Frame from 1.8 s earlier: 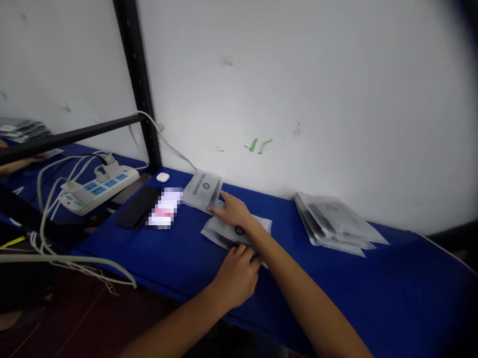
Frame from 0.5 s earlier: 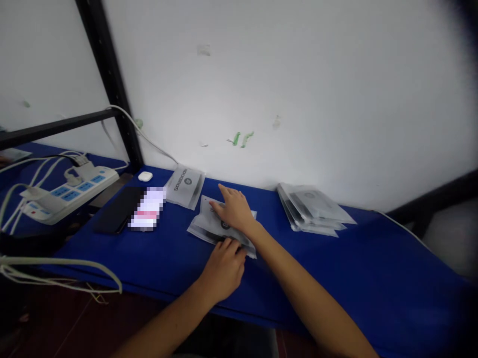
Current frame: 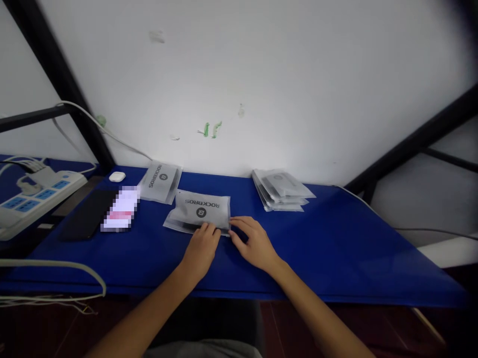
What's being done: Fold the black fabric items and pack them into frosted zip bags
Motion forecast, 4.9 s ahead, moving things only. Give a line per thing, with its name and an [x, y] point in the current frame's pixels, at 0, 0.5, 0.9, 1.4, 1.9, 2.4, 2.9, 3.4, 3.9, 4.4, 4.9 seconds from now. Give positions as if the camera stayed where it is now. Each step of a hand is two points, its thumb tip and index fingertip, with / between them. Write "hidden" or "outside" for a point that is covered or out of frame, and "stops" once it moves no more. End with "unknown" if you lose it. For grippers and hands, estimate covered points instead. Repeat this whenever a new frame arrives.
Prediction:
frosted zip bag with logo: [199, 214] [202, 212] [202, 213] [204, 212] [207, 214] [209, 216] [215, 216] [214, 220] [215, 222] [210, 227] [209, 225]
black fabric item: [201, 219] [204, 216] [204, 217] [206, 216] [208, 218] [210, 221] [215, 221] [214, 225] stops
left hand: [213, 236]/[219, 238] [212, 228]/[220, 233] [230, 232]/[231, 233] [214, 228]/[216, 231] [210, 231]/[212, 234] [198, 232]/[201, 234] [182, 230]/[186, 230] [198, 220]/[194, 205] [204, 208]/[193, 204] [175, 231]/[179, 236] [183, 226]/[187, 225]
right hand: [231, 232]/[227, 224] [233, 232]/[230, 232] [235, 232]/[230, 233] [237, 231]/[232, 233] [237, 233]/[232, 237] [243, 233]/[237, 238] [249, 232]/[244, 236] [234, 222]/[234, 211] [228, 212]/[229, 203] [242, 227]/[239, 226] [224, 223]/[226, 224]

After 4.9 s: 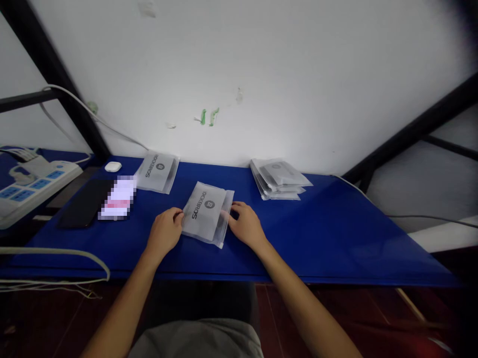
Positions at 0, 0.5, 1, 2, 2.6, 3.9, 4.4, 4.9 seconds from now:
frosted zip bag with logo: [207, 213] [205, 211] [198, 216] [175, 216] [138, 225] [124, 227] stops
black fabric item: [209, 214] [208, 212] [203, 216] [218, 228] [219, 228] [212, 221] stops
left hand: [180, 214]/[184, 213] [181, 214]/[185, 217] [171, 215]/[176, 217] [200, 217]/[202, 219] [156, 215]/[161, 208] [188, 218]/[192, 207] [190, 220]/[191, 209] [213, 234]/[215, 221]
right hand: [222, 211]/[223, 212] [220, 207]/[220, 204] [224, 212]/[225, 216] [229, 216]/[226, 215] [232, 216]/[230, 215] [229, 210]/[227, 206] [231, 211]/[227, 204] [235, 209]/[229, 215]

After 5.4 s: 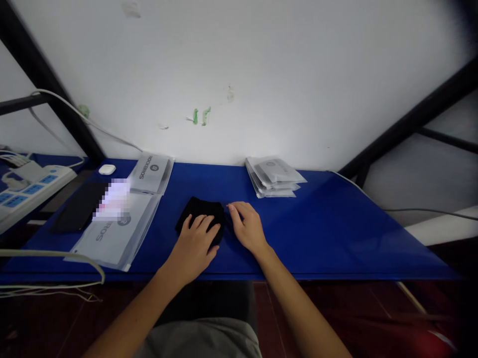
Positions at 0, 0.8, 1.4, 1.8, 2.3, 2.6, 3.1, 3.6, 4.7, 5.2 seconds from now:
black fabric item: [201, 219] [195, 216] [187, 221] [199, 222] [202, 222] [201, 222] [208, 217] [210, 217] [213, 210] [208, 227]
left hand: [214, 241]/[222, 226] [168, 202]/[168, 198] [166, 218]/[165, 210] [147, 205]/[152, 193] [159, 208]/[162, 195] [174, 212]/[177, 201] [183, 212]/[191, 201] [176, 205]/[182, 203] [170, 203]/[173, 203] [190, 232]/[186, 223]
right hand: [231, 206]/[224, 209] [214, 227]/[214, 213] [208, 233]/[206, 220] [242, 229]/[232, 220] [246, 226]/[236, 219] [234, 222]/[231, 215] [239, 209]/[233, 204] [246, 203]/[240, 201] [265, 209]/[256, 209] [238, 226]/[236, 215]

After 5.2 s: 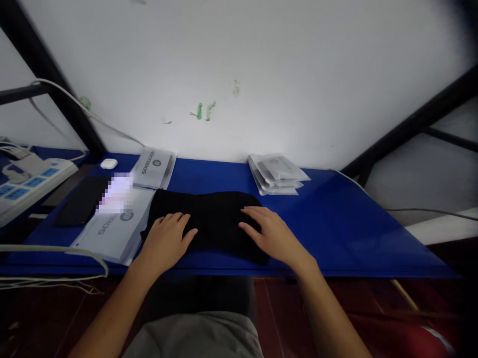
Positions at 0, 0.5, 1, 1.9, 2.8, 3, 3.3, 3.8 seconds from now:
black fabric item: [211, 223] [212, 203] [209, 203] [211, 214] [211, 206] stops
left hand: [193, 228]/[189, 218] [195, 207]/[192, 199] [185, 205]/[186, 205] [198, 228]/[189, 206] [200, 214]/[191, 195] stops
right hand: [242, 223]/[239, 212] [244, 204]/[235, 194] [220, 204]/[217, 203] [214, 228]/[221, 204] [216, 214]/[222, 195] stops

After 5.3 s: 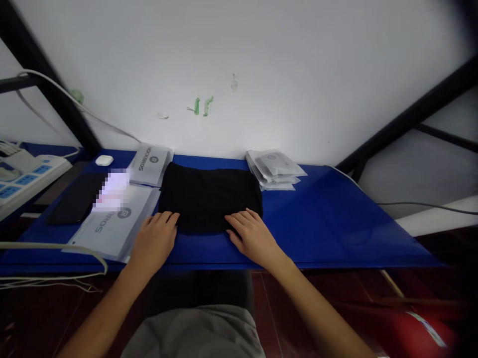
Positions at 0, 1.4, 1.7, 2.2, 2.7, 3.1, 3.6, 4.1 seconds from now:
black fabric item: [210, 200] [211, 202] [213, 203] [212, 200] [214, 199] [214, 199] [214, 210] [215, 210]
left hand: [173, 224]/[180, 216] [179, 202]/[182, 188] [196, 226]/[193, 208] [177, 221]/[191, 205] [175, 216]/[187, 204] [176, 215]/[186, 209] [165, 223]/[182, 216] [165, 207]/[178, 204]
right hand: [229, 230]/[222, 220] [239, 204]/[235, 192] [222, 229]/[219, 214] [236, 222]/[223, 213] [244, 221]/[229, 212] [249, 221]/[233, 211] [257, 230]/[239, 224] [256, 216]/[245, 218]

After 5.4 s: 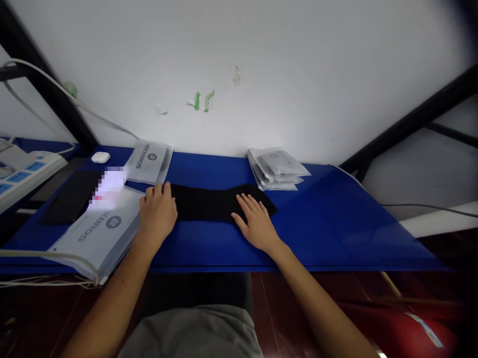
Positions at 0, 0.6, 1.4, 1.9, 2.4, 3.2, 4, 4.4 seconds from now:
black fabric item: [211, 204] [212, 204] [214, 204] [213, 205] [213, 205] [212, 205] [219, 207] [226, 207]
left hand: [173, 197]/[170, 183] [181, 224]/[175, 210] [202, 211]/[196, 195] [189, 205]/[190, 192] [171, 209]/[158, 207] [165, 208]/[159, 209] [190, 193]/[188, 179] [209, 195]/[208, 184]
right hand: [233, 213]/[235, 196] [233, 212]/[235, 196] [233, 216]/[232, 196] [234, 216]/[229, 203] [233, 216]/[228, 203] [233, 216]/[228, 204] [250, 211]/[249, 201] [251, 212]/[250, 202]

